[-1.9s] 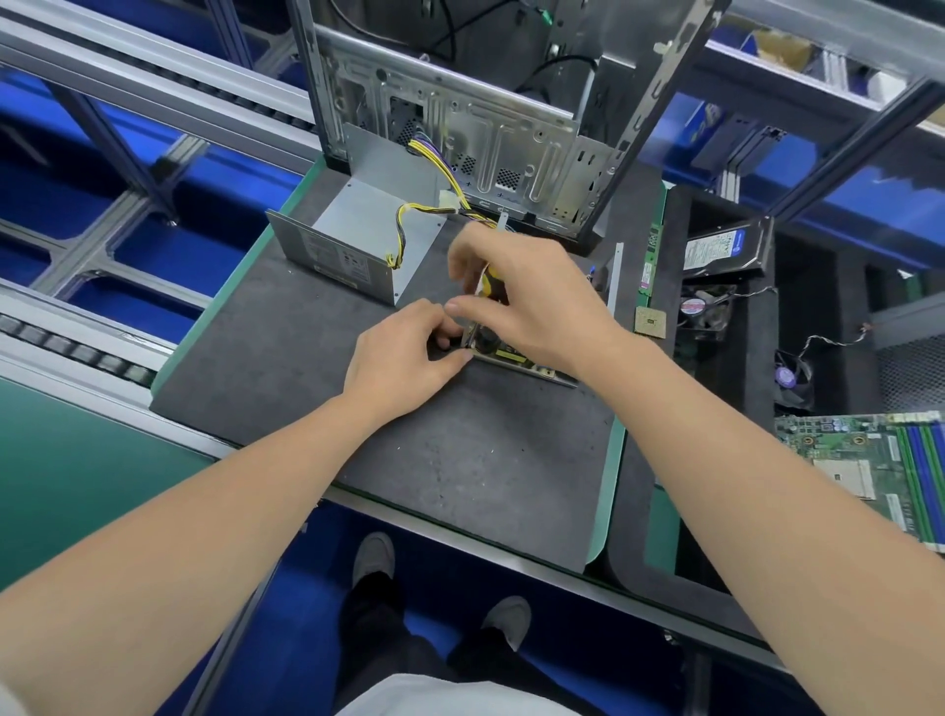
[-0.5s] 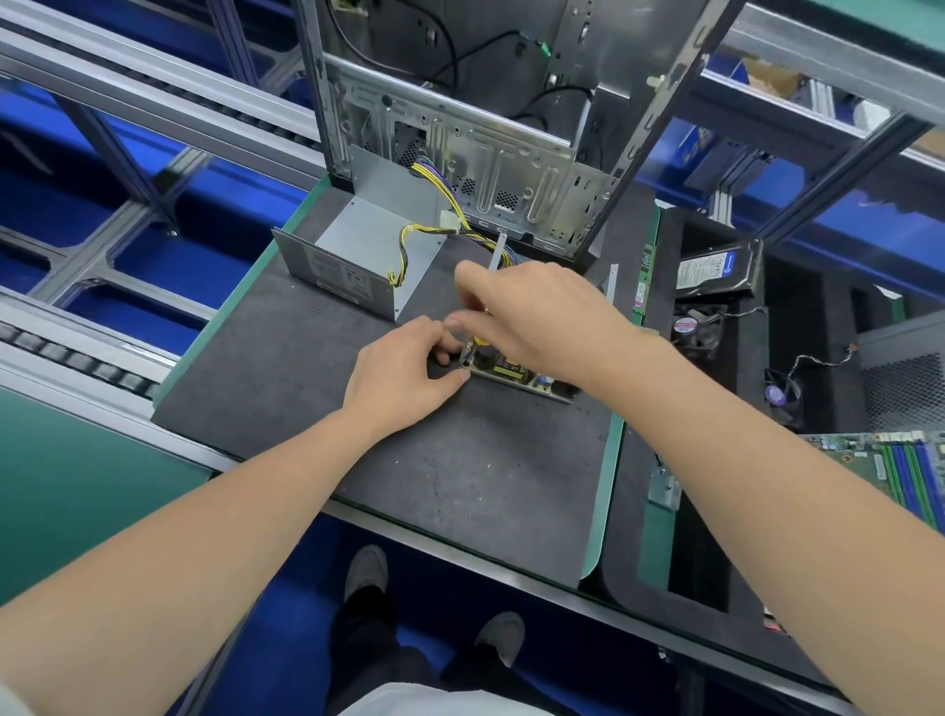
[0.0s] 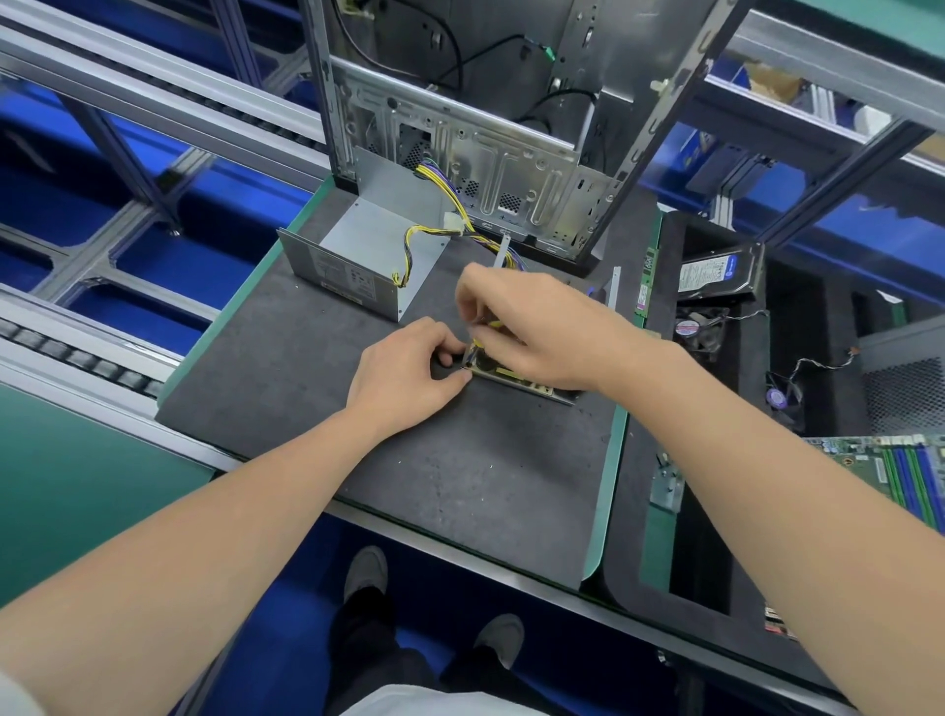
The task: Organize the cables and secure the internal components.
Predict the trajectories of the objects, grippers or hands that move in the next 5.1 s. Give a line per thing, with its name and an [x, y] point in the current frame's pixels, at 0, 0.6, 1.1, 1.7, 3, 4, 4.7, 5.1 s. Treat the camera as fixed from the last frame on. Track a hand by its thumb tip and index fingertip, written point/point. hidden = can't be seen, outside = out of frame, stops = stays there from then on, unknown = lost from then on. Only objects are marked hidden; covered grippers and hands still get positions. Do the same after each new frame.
yellow and black screwdriver: [481, 337] [517, 324] [502, 323] [513, 317] [523, 289] [531, 317] [530, 322] [536, 307]
right hand: [476, 332]/[473, 318] [509, 302]/[526, 299] [480, 316]/[501, 309] [494, 304]/[515, 298] [494, 332]/[514, 289] [502, 334]/[513, 273] [503, 338]/[513, 273] [517, 314]/[516, 267]

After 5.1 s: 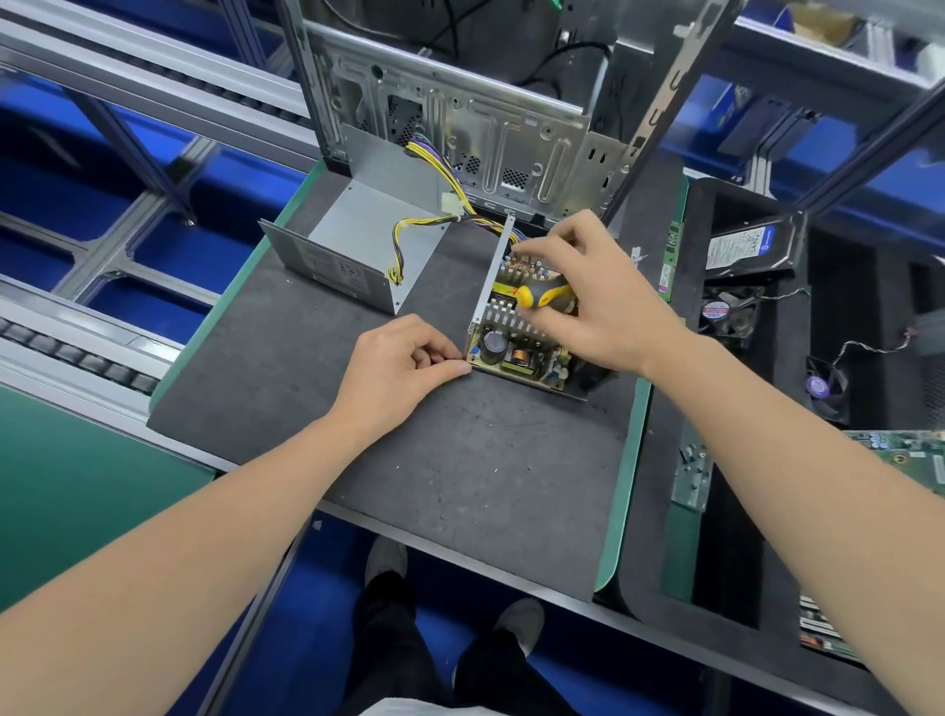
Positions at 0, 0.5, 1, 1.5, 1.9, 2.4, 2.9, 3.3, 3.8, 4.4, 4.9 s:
yellow and black screwdriver: [540, 297] [527, 267] [501, 300] [502, 304] [510, 302] [524, 293] [510, 299] [490, 298] [492, 312] [473, 337] [475, 335]
left hand: [467, 368]/[457, 359] [467, 388]/[449, 368] [471, 386]/[448, 366] [468, 382]/[449, 368] [475, 387]/[459, 363] [470, 378]/[461, 350] [469, 378]/[462, 352] [467, 378]/[459, 354] [474, 361]/[453, 360] stops
right hand: [519, 305]/[519, 252] [491, 257]/[509, 278] [475, 293]/[483, 305] [474, 316]/[491, 304] [478, 305]/[511, 306] [490, 297]/[523, 294] [481, 306]/[509, 298] [470, 322]/[482, 293] [478, 304]/[479, 291] [448, 286]/[477, 274] [453, 296]/[481, 282]

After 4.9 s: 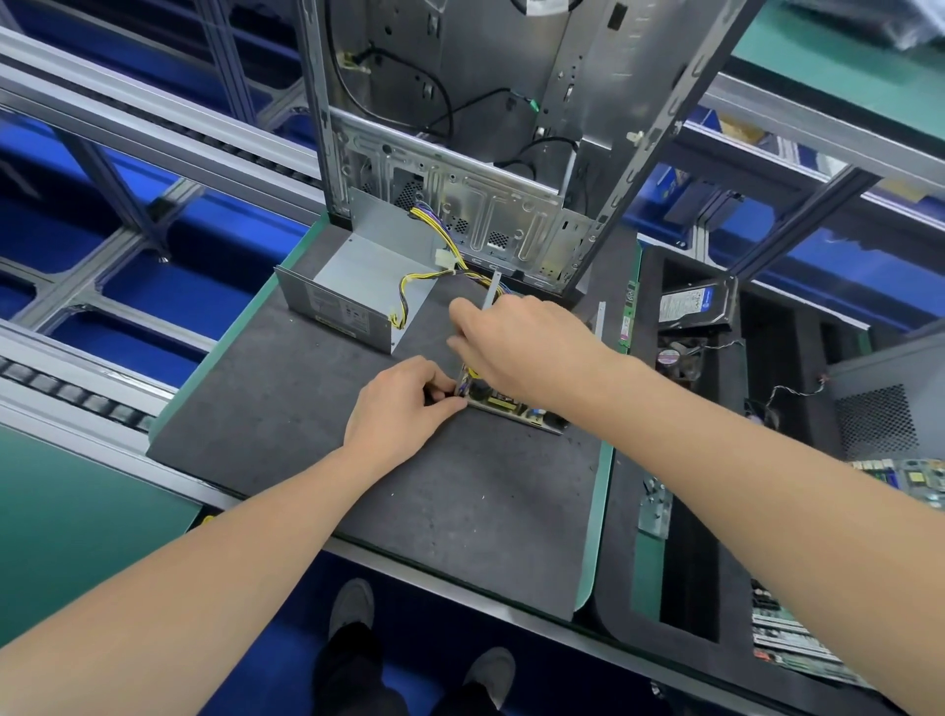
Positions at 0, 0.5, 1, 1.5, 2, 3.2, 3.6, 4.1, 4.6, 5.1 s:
yellow and black screwdriver: [471, 372] [466, 383] [464, 374] [474, 373] [481, 354] [608, 361] [600, 366] [611, 346] [679, 326] [746, 400]
left hand: [462, 403]/[447, 398] [455, 404]/[448, 398] [456, 404]/[450, 399] [456, 405]/[450, 401] [455, 404]/[452, 400] [459, 390]/[448, 390] [429, 431]/[451, 399] [459, 438]/[457, 414] [464, 427]/[457, 420] [659, 472]/[670, 479]
right hand: [453, 338]/[477, 327] [454, 338]/[478, 326] [477, 358]/[487, 349] [487, 370]/[489, 355] [475, 350]/[508, 350] [589, 351]/[604, 368] [580, 372]/[600, 380] [592, 347]/[606, 352] [702, 325]/[705, 336] [765, 427]/[754, 414]

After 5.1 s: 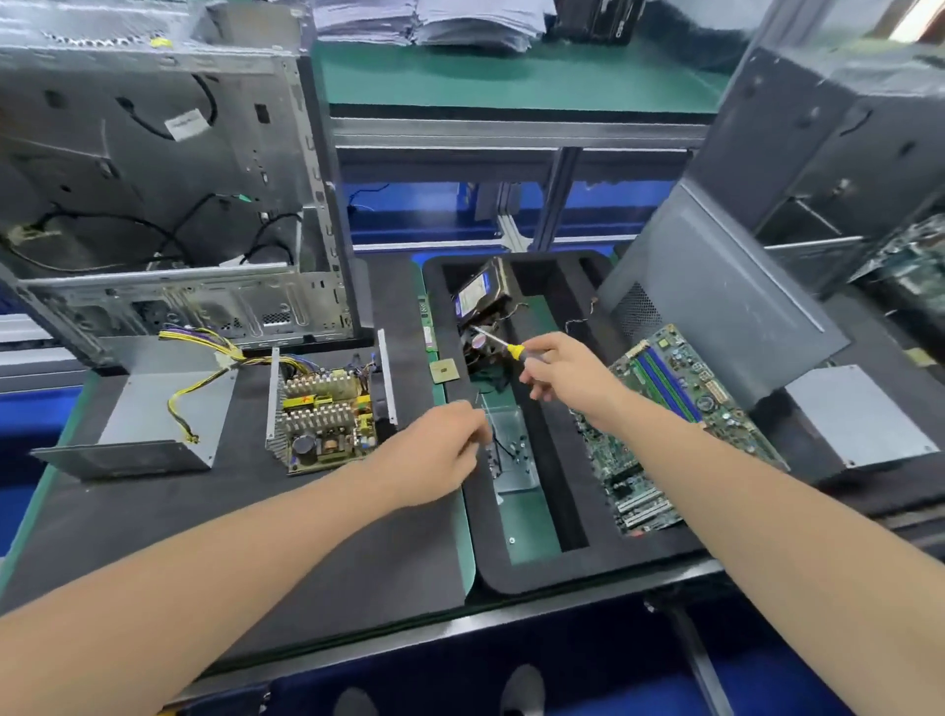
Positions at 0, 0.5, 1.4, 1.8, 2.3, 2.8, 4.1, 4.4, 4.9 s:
yellow and black screwdriver: [514, 351] [551, 383] [545, 382] [502, 278] [357, 313] [347, 345] [373, 400] stops
left hand: [471, 442]/[484, 442] [515, 439]/[512, 441] [512, 426]/[518, 422] [414, 337]/[424, 337] [272, 398]/[280, 384] [286, 405]/[300, 400] [369, 452]/[359, 454] [362, 444]/[346, 457] [357, 458]/[341, 472]
right hand: [534, 365]/[525, 358] [541, 423]/[556, 398] [540, 422]/[554, 389] [502, 284]/[503, 276] [359, 307]/[361, 330] [346, 337]/[349, 356] [359, 408]/[365, 398] stops

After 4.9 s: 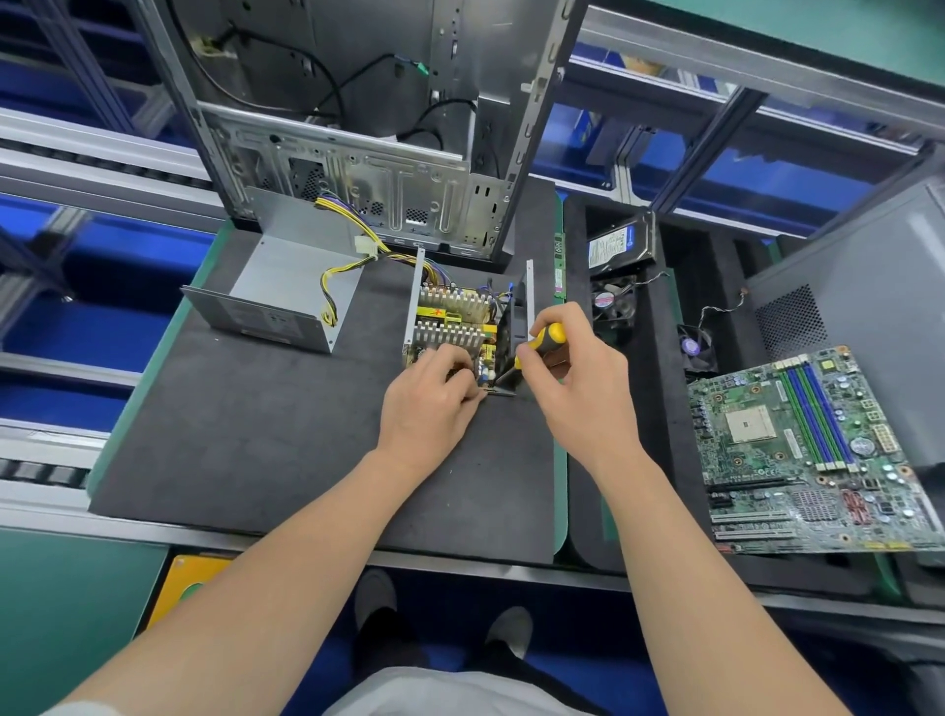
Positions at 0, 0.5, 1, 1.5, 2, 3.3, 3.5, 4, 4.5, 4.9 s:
yellow and black screwdriver: [539, 344] [545, 339] [547, 339] [544, 338] [545, 341] [495, 347] [508, 335] [493, 344] [504, 355] [509, 359]
left hand: [475, 388]/[458, 398] [486, 391]/[474, 387] [488, 386]/[476, 385] [486, 386]/[475, 387] [482, 393]/[472, 389] [480, 386]/[479, 359] [483, 382]/[479, 363] [480, 379]/[478, 368] [491, 377]/[481, 371] [488, 377]/[481, 371]
right hand: [521, 347]/[536, 339] [533, 337]/[548, 330] [538, 334]/[554, 323] [521, 331]/[552, 332] [526, 334]/[549, 333] [505, 342]/[507, 327] [487, 330]/[506, 318] [483, 345]/[491, 328] [495, 308]/[526, 317] [518, 347]/[511, 340]

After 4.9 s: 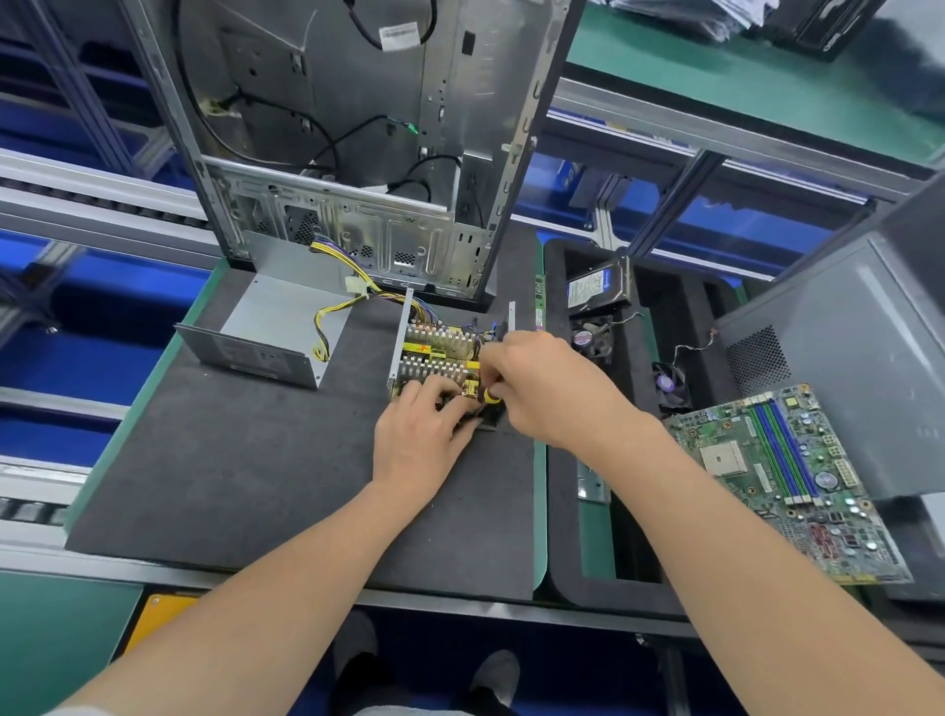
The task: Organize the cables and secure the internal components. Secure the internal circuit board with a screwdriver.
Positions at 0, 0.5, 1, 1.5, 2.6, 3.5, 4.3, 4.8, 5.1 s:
yellow and black screwdriver: [489, 396] [491, 397] [493, 385] [482, 375] [590, 316] [519, 362] [511, 345] [591, 347] [679, 405]
open power supply with circuit board and cables: [449, 359] [449, 359] [449, 359] [449, 359] [446, 380] [419, 389] [425, 392] [421, 399] [414, 382]
left hand: [470, 413]/[463, 407] [468, 413]/[464, 407] [469, 412]/[462, 407] [465, 414]/[456, 410] [477, 423]/[498, 399] [364, 370]/[380, 360] [405, 402]/[409, 384] [489, 335]/[507, 345] [611, 424]/[627, 433]
right hand: [497, 385]/[490, 378] [516, 393]/[496, 386] [488, 393]/[486, 377] [480, 371]/[475, 366] [571, 348]/[560, 320] [497, 375]/[511, 384] [486, 340]/[508, 368] [569, 345]/[567, 350] [647, 423]/[667, 426]

